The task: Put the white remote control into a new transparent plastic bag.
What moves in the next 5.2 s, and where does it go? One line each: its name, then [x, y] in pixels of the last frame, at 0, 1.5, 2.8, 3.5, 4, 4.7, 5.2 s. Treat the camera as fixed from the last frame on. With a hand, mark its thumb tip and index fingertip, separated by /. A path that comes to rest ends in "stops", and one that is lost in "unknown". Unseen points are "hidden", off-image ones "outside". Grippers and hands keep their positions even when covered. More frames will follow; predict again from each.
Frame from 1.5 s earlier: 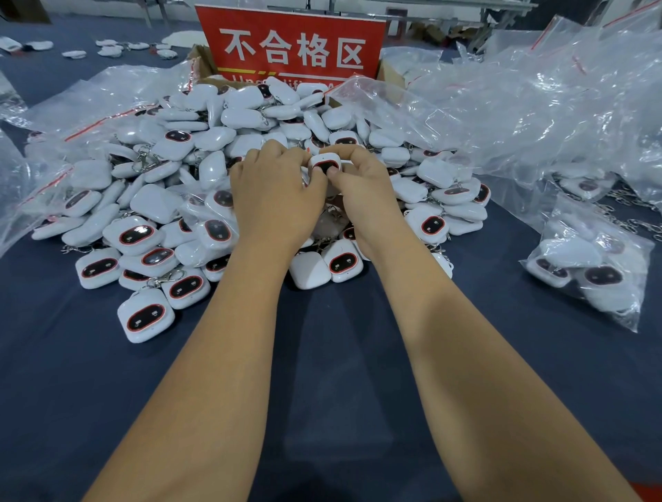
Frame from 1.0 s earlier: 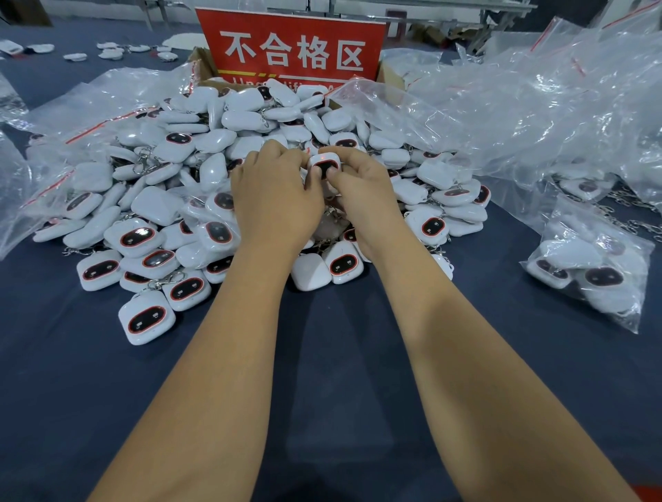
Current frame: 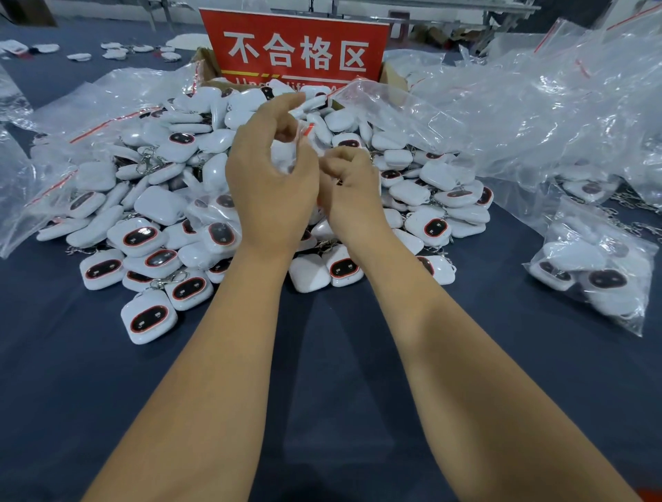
clear zip bag with red seal: [297, 160] [316, 184] [321, 190] [328, 209] [329, 211] [329, 209] [308, 193]
white keychain remote control: hidden hidden [350, 156] [337, 168] [334, 168] [333, 163] [326, 154]
left hand: [300, 142]/[300, 102] [273, 168]/[302, 162] [301, 166]/[313, 140] [319, 165]/[324, 156] [319, 165]/[321, 159] [319, 162]/[323, 166] [289, 145]/[287, 123]
right hand: [301, 167]/[302, 174] [337, 211]/[334, 211] [346, 154]/[340, 149] [328, 186]/[323, 156] [336, 174]/[320, 160] [336, 177]/[322, 159] [324, 168]/[342, 152]

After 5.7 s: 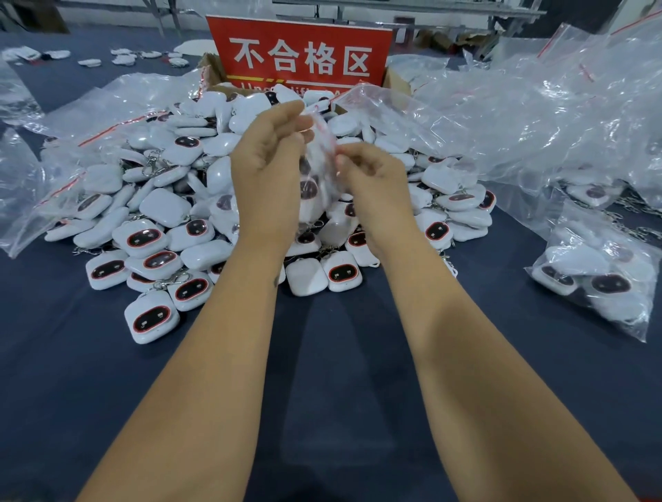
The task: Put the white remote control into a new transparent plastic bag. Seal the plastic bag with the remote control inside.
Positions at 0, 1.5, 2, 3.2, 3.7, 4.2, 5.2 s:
clear zip bag with red seal: [316, 176] [327, 213] [323, 209] [326, 213] [326, 214] [325, 216] [331, 220]
left hand: [291, 145]/[300, 115] [289, 145]/[307, 143] [278, 145]/[282, 135] [289, 150]/[298, 162] [301, 149]/[308, 163] [316, 151]/[322, 164] [312, 151]/[332, 164]
right hand: [341, 161]/[331, 153] [362, 151]/[359, 160] [363, 143]/[358, 155] [357, 155]/[354, 158] [350, 161]/[350, 162] [337, 159]/[336, 161] [337, 160]/[335, 164]

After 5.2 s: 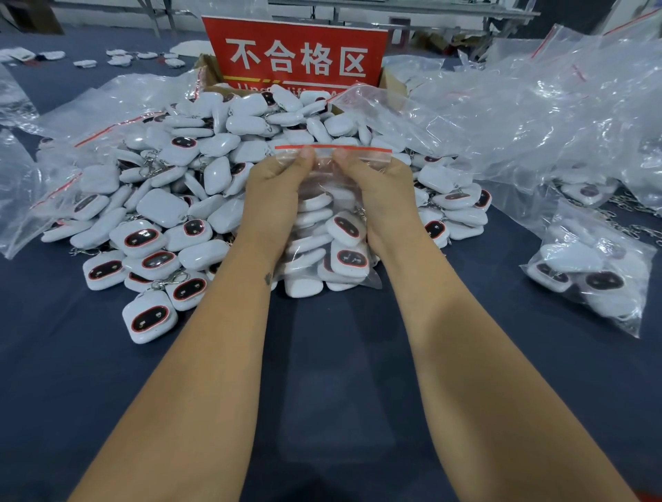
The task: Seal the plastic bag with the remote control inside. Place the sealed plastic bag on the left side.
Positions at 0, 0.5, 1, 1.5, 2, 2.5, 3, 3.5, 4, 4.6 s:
clear zip bag with red seal: [329, 219] [230, 160] outside [61, 222] [60, 230] stops
clear zip bag with red seal: [29, 198] [29, 198] [29, 198] [29, 198] [16, 155] [262, 93] [329, 143] [319, 150] [319, 153] [324, 153]
left hand: [310, 151]/[329, 164] [225, 114]/[236, 131] outside/[3, 188] [60, 162]/[87, 200] [22, 197]/[30, 202] [258, 131]/[260, 134] [296, 146]/[297, 132] [350, 186]/[338, 153] [310, 167]/[302, 152] [320, 182]/[338, 168]
right hand: [334, 159]/[332, 164] [259, 96]/[259, 99] [34, 288]/[59, 199] [179, 227]/[195, 224] [223, 176]/[215, 177] [288, 155]/[288, 143] [343, 159]/[346, 166] [340, 169]/[328, 151] [342, 174]/[339, 166] [344, 159]/[342, 183]

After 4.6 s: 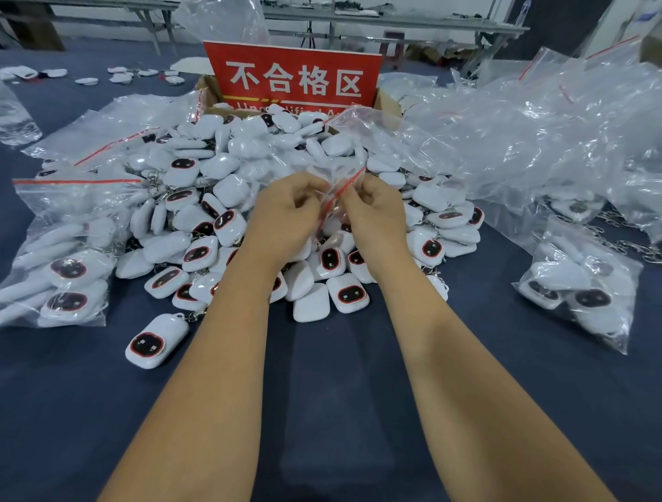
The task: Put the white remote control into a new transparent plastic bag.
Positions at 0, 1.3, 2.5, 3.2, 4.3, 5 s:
clear zip bag with red seal: [321, 174] [290, 137] [286, 150] [288, 148] [287, 138] [288, 137]
white keychain remote control: hidden [310, 223] [337, 186] [333, 191] stops
left hand: [317, 202]/[334, 189] [266, 179]/[292, 153] [309, 181]/[324, 194] [305, 197]/[328, 177] [323, 193]/[336, 185] [328, 195]/[338, 192]
right hand: [339, 180]/[338, 202] [313, 236]/[307, 219] [333, 196]/[345, 169] [323, 202]/[323, 160] [327, 216]/[320, 177] [331, 201]/[321, 184]

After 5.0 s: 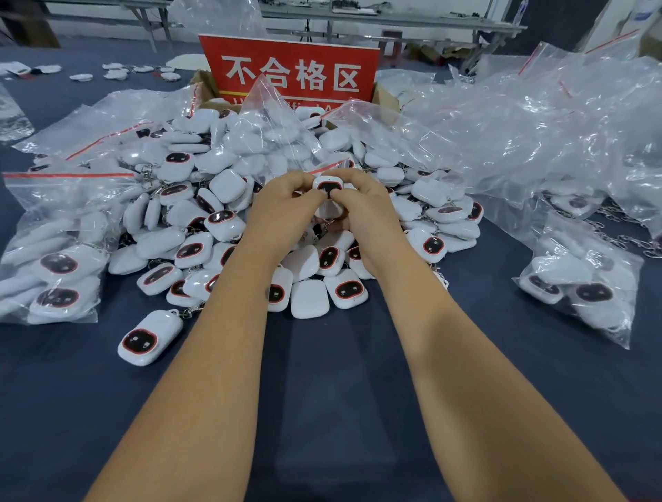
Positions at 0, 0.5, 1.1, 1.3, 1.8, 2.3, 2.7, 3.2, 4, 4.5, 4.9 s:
clear zip bag with red seal: [284, 129] [284, 131] [280, 129] [277, 139] [281, 146] [280, 146] [291, 137] [317, 142] [337, 150] [292, 162] [295, 166]
white keychain remote control: [328, 187] [326, 187] [330, 182] [344, 169] [342, 172] [329, 177] [325, 169] [326, 175] [346, 184] hidden hidden
left hand: [326, 189]/[336, 186] [318, 185]/[330, 189] [307, 179]/[327, 175] [314, 192]/[312, 160] [307, 179]/[316, 175] [299, 183]/[309, 175] [294, 157]/[304, 150] [298, 155]/[307, 146] [333, 178]/[346, 172] [278, 180]/[291, 175] [277, 176]/[292, 173]
right hand: [328, 196]/[318, 178] [329, 202]/[317, 181] [330, 191]/[326, 177] [345, 173]/[345, 164] [334, 190]/[345, 166] [321, 190]/[334, 168] [322, 178]/[325, 151] [322, 184]/[319, 162] [334, 188]/[333, 181] [312, 190]/[302, 175] [266, 300]/[272, 266]

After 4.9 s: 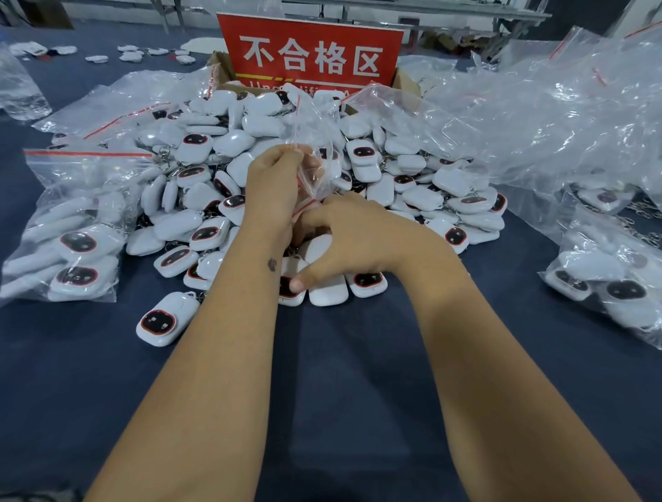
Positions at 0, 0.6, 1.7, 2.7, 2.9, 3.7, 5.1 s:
clear zip bag with red seal: [316, 150] [312, 147] [349, 126] [357, 127] [357, 126] [358, 128] [332, 141]
white keychain remote control: [292, 283] [305, 246] [345, 164] [348, 168] [347, 168] [346, 169] [373, 138]
left hand: [296, 160]/[313, 157] [290, 151]/[299, 140] [334, 176]/[348, 158] [344, 171]/[355, 168] [345, 174]/[353, 170] [340, 172]/[347, 172] [353, 186]/[343, 152]
right hand: [284, 285]/[290, 252] [313, 242]/[323, 227] [348, 173]/[356, 161] [344, 186]/[345, 167] [350, 174]/[342, 168] [350, 172]/[344, 169] [359, 157]/[376, 142]

